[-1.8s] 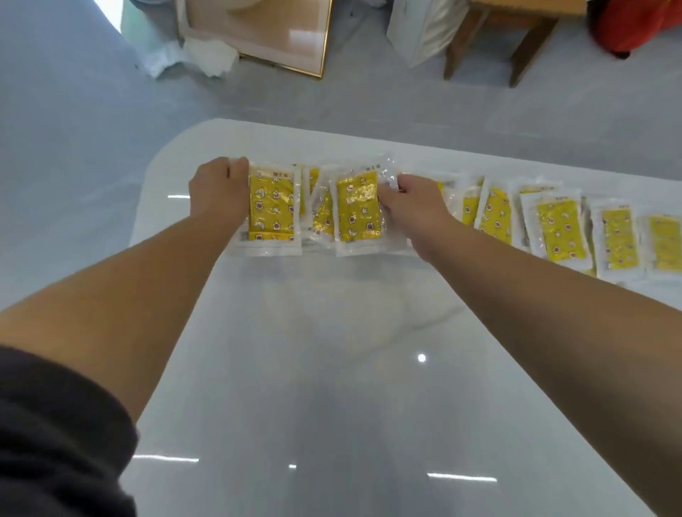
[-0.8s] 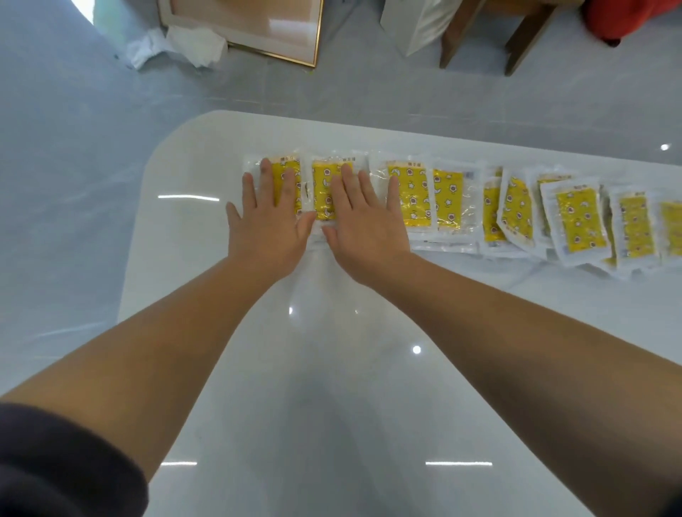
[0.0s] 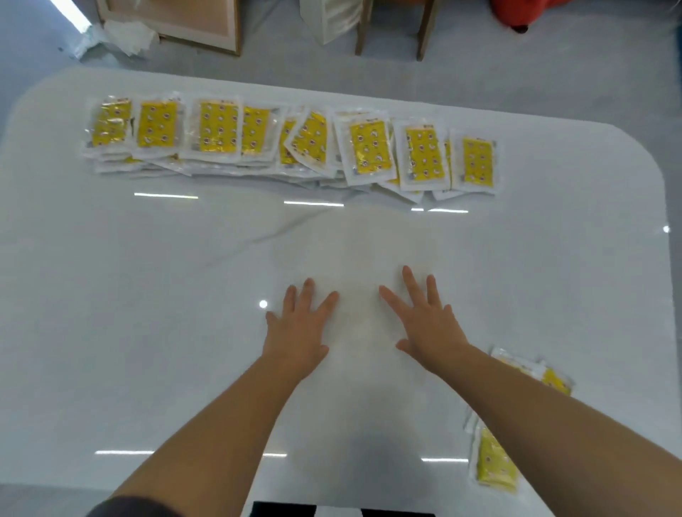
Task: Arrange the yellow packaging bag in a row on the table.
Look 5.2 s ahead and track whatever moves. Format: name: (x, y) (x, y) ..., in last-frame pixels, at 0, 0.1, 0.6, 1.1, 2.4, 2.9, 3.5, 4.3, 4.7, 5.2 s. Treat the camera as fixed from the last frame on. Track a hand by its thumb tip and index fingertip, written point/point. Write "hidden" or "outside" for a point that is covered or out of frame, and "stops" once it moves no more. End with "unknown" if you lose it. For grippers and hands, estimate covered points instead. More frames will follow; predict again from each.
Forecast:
small stack of yellow packaging bags: (496, 460) (496, 460) (496, 460) (499, 458) (342, 279) (276, 272) (263, 265) (257, 246) (222, 222) (220, 121)
small stack of yellow packaging bags: (554, 382) (554, 382) hidden hidden (419, 278) (332, 263) (301, 266) (307, 233) (290, 205) (285, 116)
left hand: (324, 340)/(333, 288) (325, 340)/(341, 292) (411, 371)/(409, 338) (515, 436)/(511, 357) (374, 307)/(384, 259) (284, 302)/(297, 240) (269, 260)/(249, 255) (263, 235)/(262, 227) (230, 211)/(231, 201) (229, 116)/(225, 114)
right hand: (398, 339)/(384, 282) (402, 347)/(386, 289) (481, 336)/(477, 301) (531, 423)/(514, 344) (419, 303)/(426, 246) (326, 275)/(338, 226) (293, 258)/(314, 255) (306, 228)/(309, 217) (290, 197)/(291, 189) (276, 101)/(294, 111)

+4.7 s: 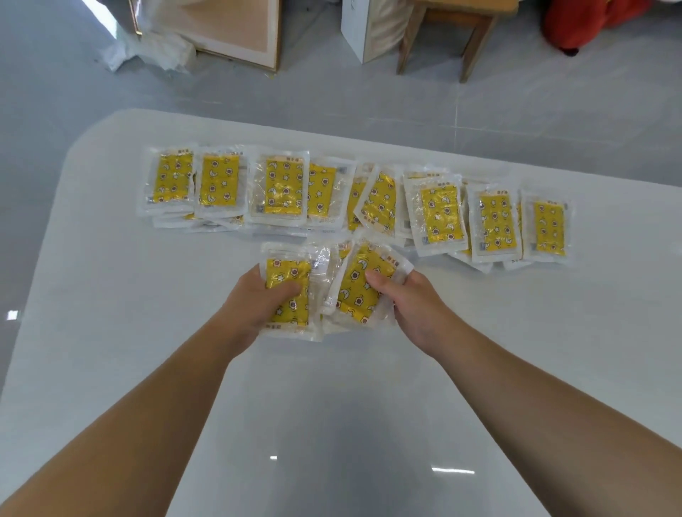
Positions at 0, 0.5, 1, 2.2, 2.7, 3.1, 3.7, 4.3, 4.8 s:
small stack of yellow packaging bags: (288, 291) (288, 185) (279, 185) (178, 188) (141, 176) (138, 201) (118, 178) (156, 192) (175, 178)
small stack of yellow packaging bags: (364, 284) (358, 184) (364, 190) (289, 180) (268, 191) (257, 190) (240, 181) (268, 178) (265, 176)
left hand: (300, 286)/(300, 272) (298, 179)/(292, 175) (276, 176)/(267, 175) (172, 178)/(170, 178) (127, 153)/(127, 161) (130, 178)/(139, 178) (109, 154)/(107, 162) (145, 185)/(134, 163) (213, 188)/(203, 148)
right hand: (365, 276)/(362, 262) (351, 168)/(365, 175) (364, 176)/(372, 183) (294, 161)/(318, 158) (264, 184)/(284, 196) (254, 183)/(271, 189) (240, 174)/(247, 177) (177, 167)/(194, 174) (253, 183)/(276, 148)

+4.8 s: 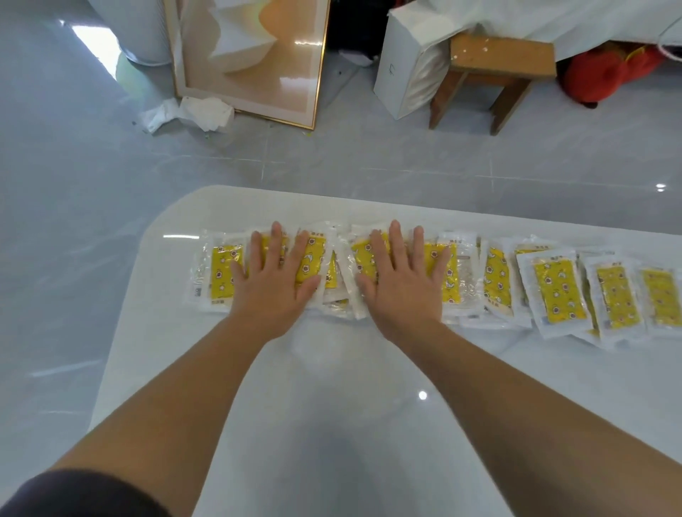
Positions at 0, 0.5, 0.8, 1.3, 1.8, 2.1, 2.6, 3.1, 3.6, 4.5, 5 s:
left hand: (317, 274)/(300, 230) (343, 240)/(324, 200) (350, 241)/(339, 210) (495, 267)/(479, 221) (532, 303)/(521, 255) (589, 317)/(568, 264) (542, 423)/(534, 380) (524, 470)/(532, 383) (605, 482)/(598, 387) outside/(664, 396) outside
right hand: (361, 268)/(380, 228) (379, 249)/(397, 210) (387, 241)/(395, 214) (527, 260)/(537, 224) (554, 293)/(551, 251) (596, 291)/(602, 253) (617, 382)/(635, 328) (649, 464)/(623, 376) outside/(632, 386) outside outside

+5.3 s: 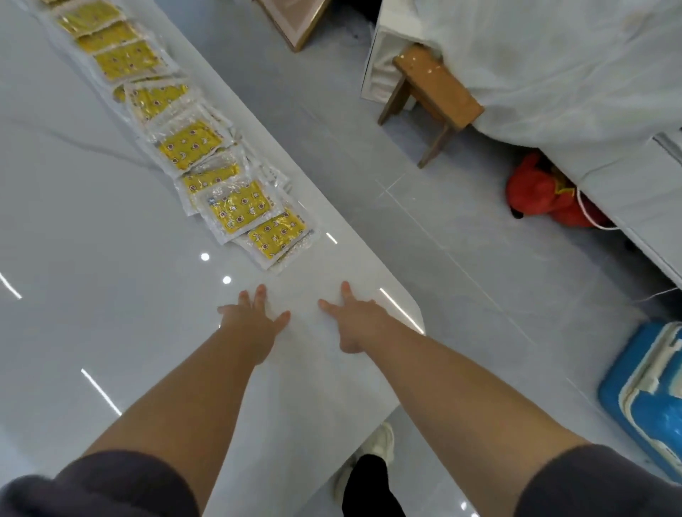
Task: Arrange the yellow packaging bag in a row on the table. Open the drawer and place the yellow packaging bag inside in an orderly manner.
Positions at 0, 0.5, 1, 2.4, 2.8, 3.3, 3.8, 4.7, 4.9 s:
white drawer: hidden hidden hidden (246, 143) (267, 132) (273, 115) (282, 117) (282, 96) (282, 96)
left hand: (255, 340)/(291, 305) (254, 344)/(288, 311) (320, 228)/(310, 192) (277, 171)/(238, 105) (280, 168)/(239, 103) (285, 166)/(237, 103) (286, 167)/(239, 104) (259, 163)/(221, 156) (250, 199)/(199, 228)
right hand: (353, 335)/(323, 299) (408, 280)/(358, 278) (387, 186)/(373, 192) (252, 146)/(246, 149) (268, 106)/(277, 127) (290, 114)/(273, 102) (310, 107)/(296, 96) (321, 119)/(307, 121) (302, 177)/(293, 182)

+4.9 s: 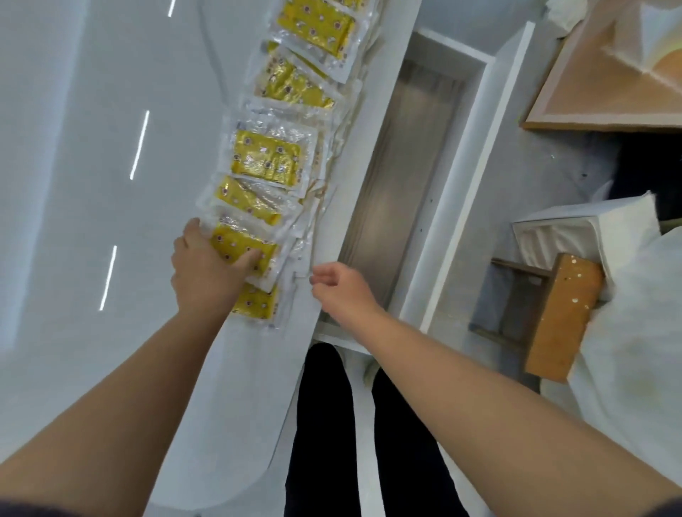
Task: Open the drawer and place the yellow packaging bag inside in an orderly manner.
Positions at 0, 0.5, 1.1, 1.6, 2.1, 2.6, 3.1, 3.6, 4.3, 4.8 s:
yellow packaging bag: (243, 249) (208, 260) (268, 294) (330, 299) (329, 286) (341, 273) (364, 281) (414, 233) (372, 262) (371, 264)
yellow packaging bag: (248, 201) (248, 201) (248, 201) (248, 201) (248, 201) (214, 192) (204, 229) (390, 294) (368, 294) (365, 293)
yellow packaging bag: hidden hidden hidden (252, 295) (261, 298) (199, 240) (194, 259) (382, 313) (370, 319) (375, 315)
yellow packaging bag: hidden hidden hidden hidden hidden hidden hidden hidden (371, 238) (389, 231)
left hand: (258, 250)/(196, 221) (219, 253)/(204, 255) (261, 293)/(272, 271) (271, 342)/(223, 312) (242, 330)/(248, 322) (194, 232)/(198, 203) (190, 239)/(176, 245) (366, 297)/(379, 287) (355, 321)/(363, 310) (365, 308)/(371, 291)
right hand: (316, 287)/(312, 273) (298, 288)/(307, 274) (268, 301)/(285, 281) (331, 309)/(331, 294) (329, 294)/(328, 279) (338, 282)/(340, 265) (364, 288)/(361, 275) (419, 237)/(416, 216) (382, 251)/(369, 232) (389, 232)/(383, 218)

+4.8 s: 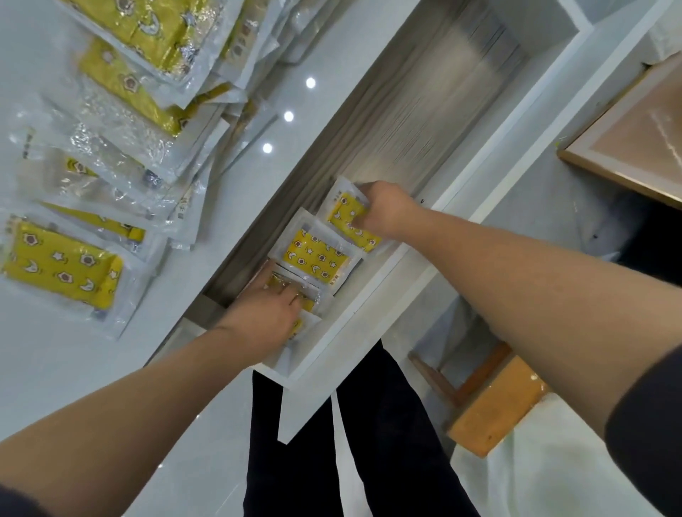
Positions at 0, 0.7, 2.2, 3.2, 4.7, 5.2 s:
yellow packaging bag: (314, 256) (333, 230) (321, 238) (321, 238) hidden hidden
yellow packaging bag: (62, 263) (62, 263) (71, 261) outside (311, 154) (326, 152)
yellow packaging bag: (292, 291) (291, 287) hidden hidden (267, 286) (267, 286)
yellow packaging bag: (293, 325) hidden (260, 322) stops
yellow packaging bag: (354, 221) (369, 186) (362, 185) (362, 185) hidden hidden
yellow packaging bag: (149, 21) (149, 21) (149, 21) (149, 21) (91, 52) outside
left hand: (283, 312)/(302, 290) (294, 334)/(296, 302) (99, 286)/outside outside (100, 39)/(94, 34) outside/(12, 106)
right hand: (352, 224)/(352, 202) (362, 255)/(325, 234) (188, 292)/(189, 274) outside/(92, 224) (298, 161)/(299, 136) (302, 163)/(298, 149)

